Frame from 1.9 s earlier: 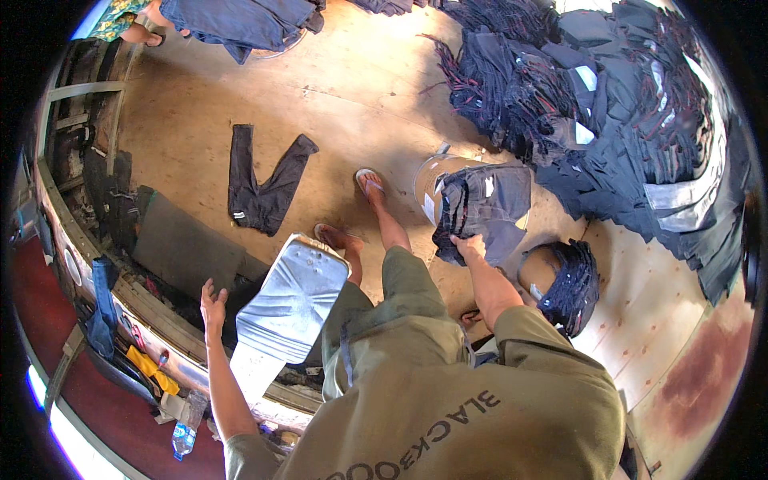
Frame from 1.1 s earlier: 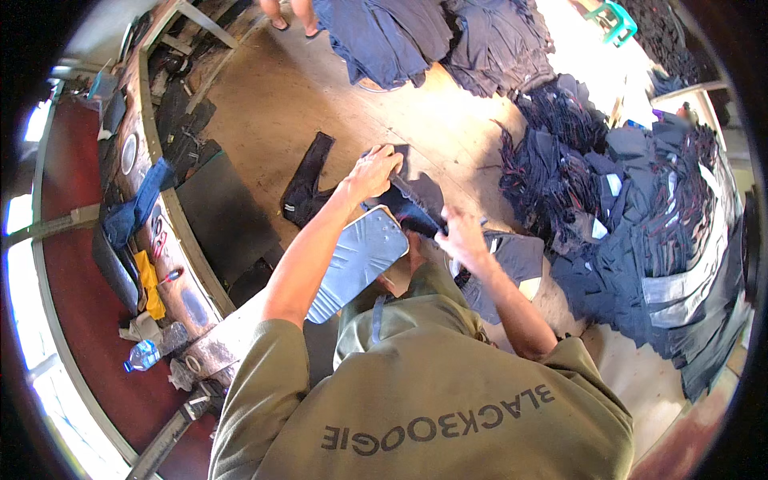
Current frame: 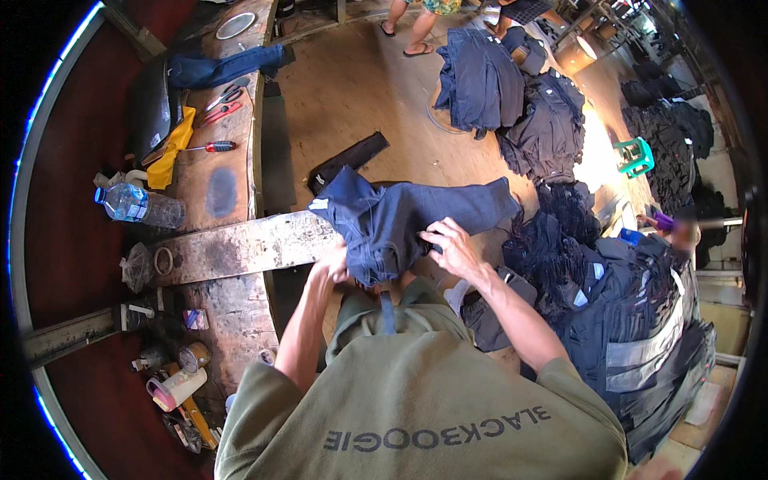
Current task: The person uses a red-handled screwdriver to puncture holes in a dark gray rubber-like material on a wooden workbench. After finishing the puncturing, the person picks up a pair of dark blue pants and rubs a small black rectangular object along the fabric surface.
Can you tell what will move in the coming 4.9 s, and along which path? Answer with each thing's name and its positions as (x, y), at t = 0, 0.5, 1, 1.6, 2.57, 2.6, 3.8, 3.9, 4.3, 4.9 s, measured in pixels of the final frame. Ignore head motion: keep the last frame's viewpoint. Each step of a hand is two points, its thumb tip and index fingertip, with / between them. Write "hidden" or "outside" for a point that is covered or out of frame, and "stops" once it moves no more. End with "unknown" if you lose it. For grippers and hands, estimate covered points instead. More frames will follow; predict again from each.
small black rectangular block: hidden hidden (483, 269) (511, 241) hidden hidden (389, 253) (385, 227) (387, 218) (386, 224)
left hand: (368, 243)/(363, 230) (370, 277)/(375, 259) (318, 260)/(318, 258) (363, 241)/(316, 253) (369, 213)/(359, 199) (366, 212)/(357, 198) (364, 201)/(352, 202) stops
right hand: (433, 254)/(422, 234) (434, 262)/(425, 252) (482, 240)/(480, 250) (504, 217)/(504, 221) (409, 228)/(381, 219) (408, 226)/(380, 217) (395, 248)/(375, 236) (390, 234)/(373, 217) (389, 233)/(373, 220) (397, 236)/(380, 223)

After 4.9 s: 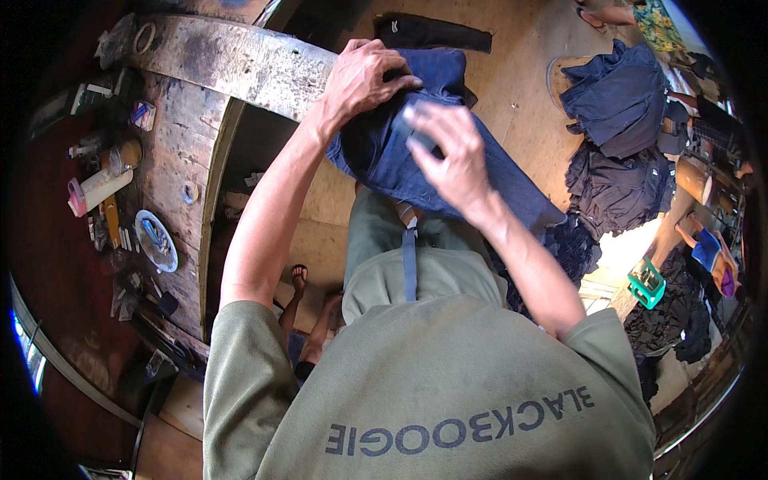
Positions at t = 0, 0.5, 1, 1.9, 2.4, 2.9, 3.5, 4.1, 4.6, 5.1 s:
dark blue denim pants: (426, 144) (436, 134) (428, 148) (430, 149) (437, 141) (433, 142) (440, 137) (436, 137) (437, 138) (432, 145)
small black rectangular block: (419, 136) (416, 168) (445, 116) (454, 136) (421, 199) (445, 138) (454, 178) (435, 199) (459, 169) (464, 144)
left hand: (418, 85)/(402, 73) (432, 95)/(412, 79) (429, 90)/(412, 79) (429, 85)/(408, 76) (429, 84)/(409, 74) (428, 84)/(407, 77) (457, 100)/(430, 89) (452, 95)/(429, 84) stops
right hand: (418, 157)/(412, 129) (416, 174)/(411, 148) (424, 161)/(420, 133) (439, 162)/(436, 133) (426, 194)/(417, 174) (435, 172)/(431, 149) (445, 190)/(443, 164) (435, 207)/(427, 181) (454, 176)/(454, 151) (450, 167)/(454, 144)

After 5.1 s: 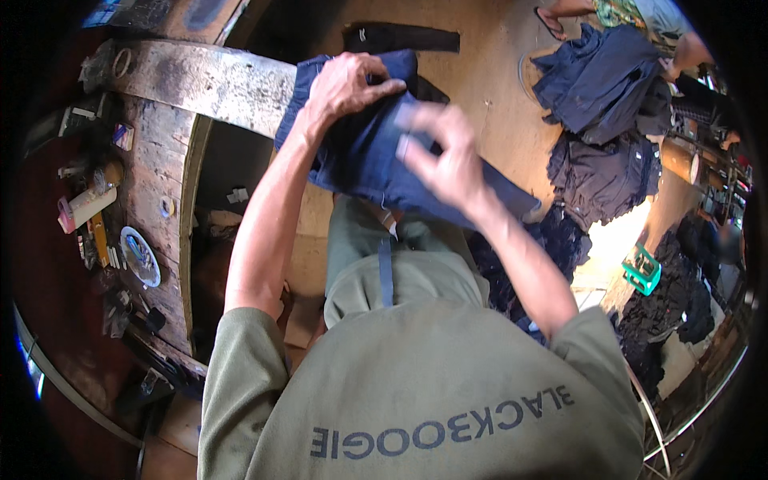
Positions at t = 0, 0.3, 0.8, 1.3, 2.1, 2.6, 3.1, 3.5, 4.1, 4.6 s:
dark blue denim pants: (386, 142) (393, 131) (380, 138) (380, 134) (376, 138) (383, 141) (381, 139) (385, 134) (401, 144) (406, 154)
small black rectangular block: (414, 136) (416, 191) (429, 156) (428, 172) (440, 174) (459, 145) (460, 189) (488, 209) (485, 241) (479, 249)
left hand: (402, 87)/(381, 81) (381, 95)/(351, 71) (381, 202)/(381, 225) (385, 203)/(386, 223) (406, 215)/(401, 233) (422, 219)/(421, 234) (419, 226)/(411, 240) (370, 212)/(359, 214) (276, 115)/(281, 100) (321, 150)/(299, 118)
right hand: (403, 159)/(403, 136) (413, 209)/(417, 186) (413, 165)/(411, 140) (420, 179)/(416, 155) (430, 171)/(425, 148) (463, 171)/(460, 147) (454, 186)/(443, 166) (482, 222)/(492, 194) (512, 222)/(502, 227) (506, 225)/(493, 229)

